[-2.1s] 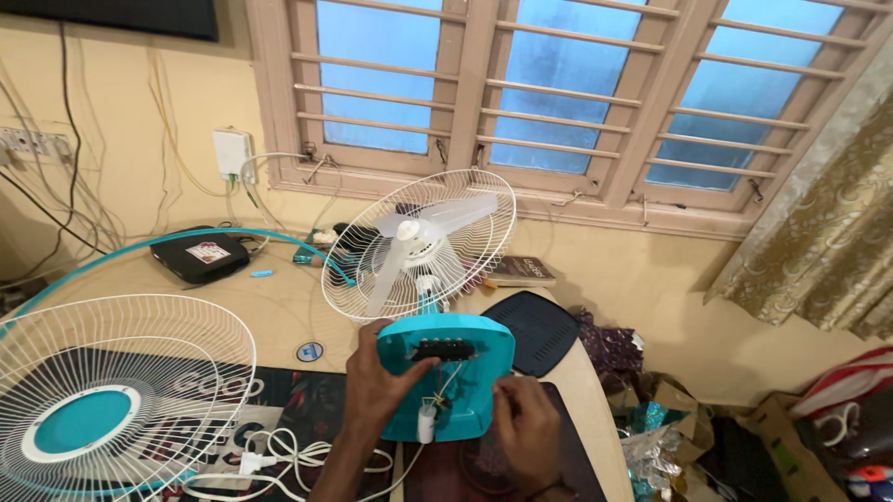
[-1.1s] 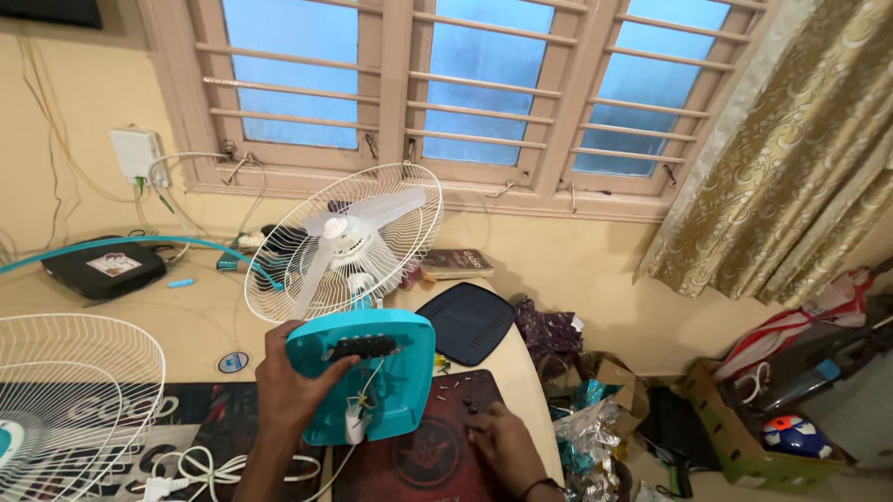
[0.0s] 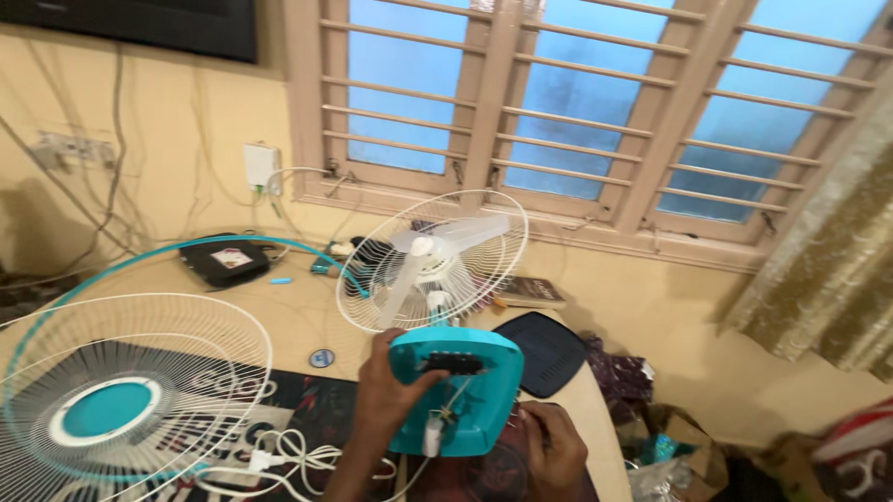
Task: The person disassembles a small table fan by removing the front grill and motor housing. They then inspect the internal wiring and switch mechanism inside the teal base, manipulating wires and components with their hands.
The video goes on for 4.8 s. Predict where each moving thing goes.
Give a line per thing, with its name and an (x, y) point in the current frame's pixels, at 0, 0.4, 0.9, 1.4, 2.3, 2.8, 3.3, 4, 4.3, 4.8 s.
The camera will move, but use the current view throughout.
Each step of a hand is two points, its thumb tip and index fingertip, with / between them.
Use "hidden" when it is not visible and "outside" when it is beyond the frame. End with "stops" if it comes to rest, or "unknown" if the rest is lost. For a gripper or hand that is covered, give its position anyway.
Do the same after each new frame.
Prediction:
left hand: (443, 372)/(400, 331) (440, 372)/(401, 331) (434, 375)/(403, 331) (428, 373)/(403, 333) (425, 371)/(405, 330) (424, 370)/(409, 330) (427, 371)/(408, 330) (427, 377)/(408, 332) (424, 376)/(406, 332) (424, 370)/(406, 332)
right hand: (527, 413)/(527, 404) (452, 387)/(455, 377) (430, 378)/(431, 367) (427, 376)/(425, 365) (422, 379)/(425, 375) (421, 378)/(431, 381) (425, 377)/(427, 369) (421, 379)/(437, 377) (422, 384)/(428, 376) (420, 378)/(428, 379)

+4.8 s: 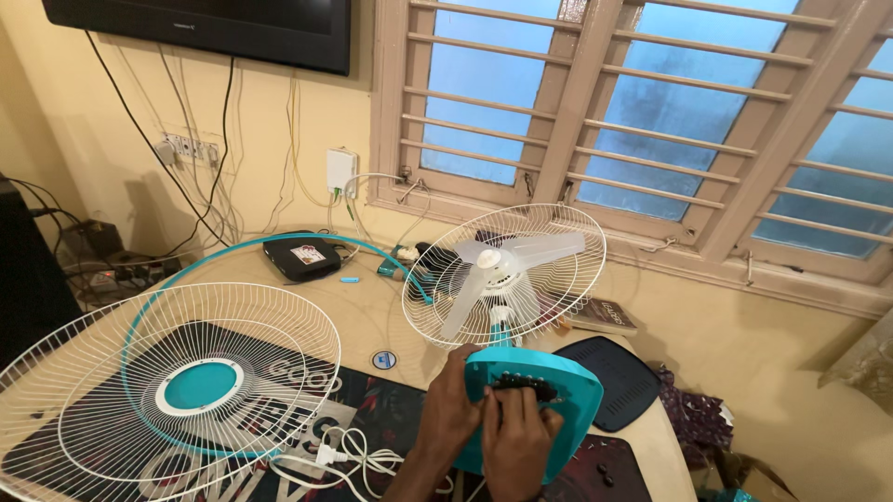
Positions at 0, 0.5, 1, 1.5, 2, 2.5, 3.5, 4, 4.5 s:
left hand: (490, 386)/(476, 345) (491, 391)/(475, 347) (485, 383)/(473, 348) (491, 389)/(474, 347) (489, 385)/(473, 346) (490, 392)/(473, 345) (501, 395)/(471, 346) stops
right hand: (487, 393)/(494, 396) (488, 401)/(495, 395) (485, 394)/(492, 393) (489, 398)/(493, 388) (483, 393)/(493, 396) (488, 399)/(492, 388) (490, 410)/(501, 406) (602, 461)/(603, 462) (632, 469)/(636, 463)

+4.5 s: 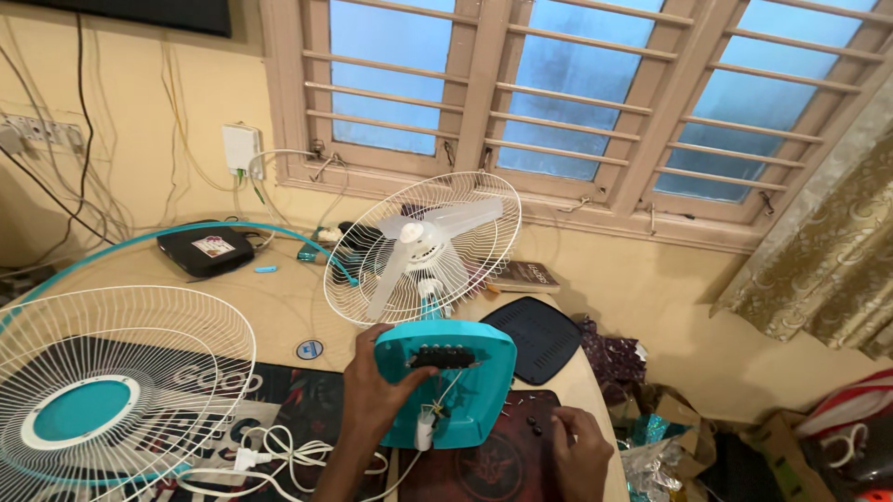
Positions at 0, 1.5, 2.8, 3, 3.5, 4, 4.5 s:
white cylindrical capacitor: (424, 431) (424, 431) (424, 431) (424, 431) (429, 433) (443, 423) (451, 392)
left hand: (433, 370)/(387, 326) (435, 371)/(389, 327) (435, 378)/(368, 310) (433, 383)/(368, 320) (438, 453)/(417, 412) (442, 442)/(434, 407) (444, 409)/(444, 388)
right hand: (557, 416)/(560, 410) (523, 408)/(525, 405) (531, 401)/(532, 382) (512, 400)/(510, 389) (501, 401)/(505, 394) stops

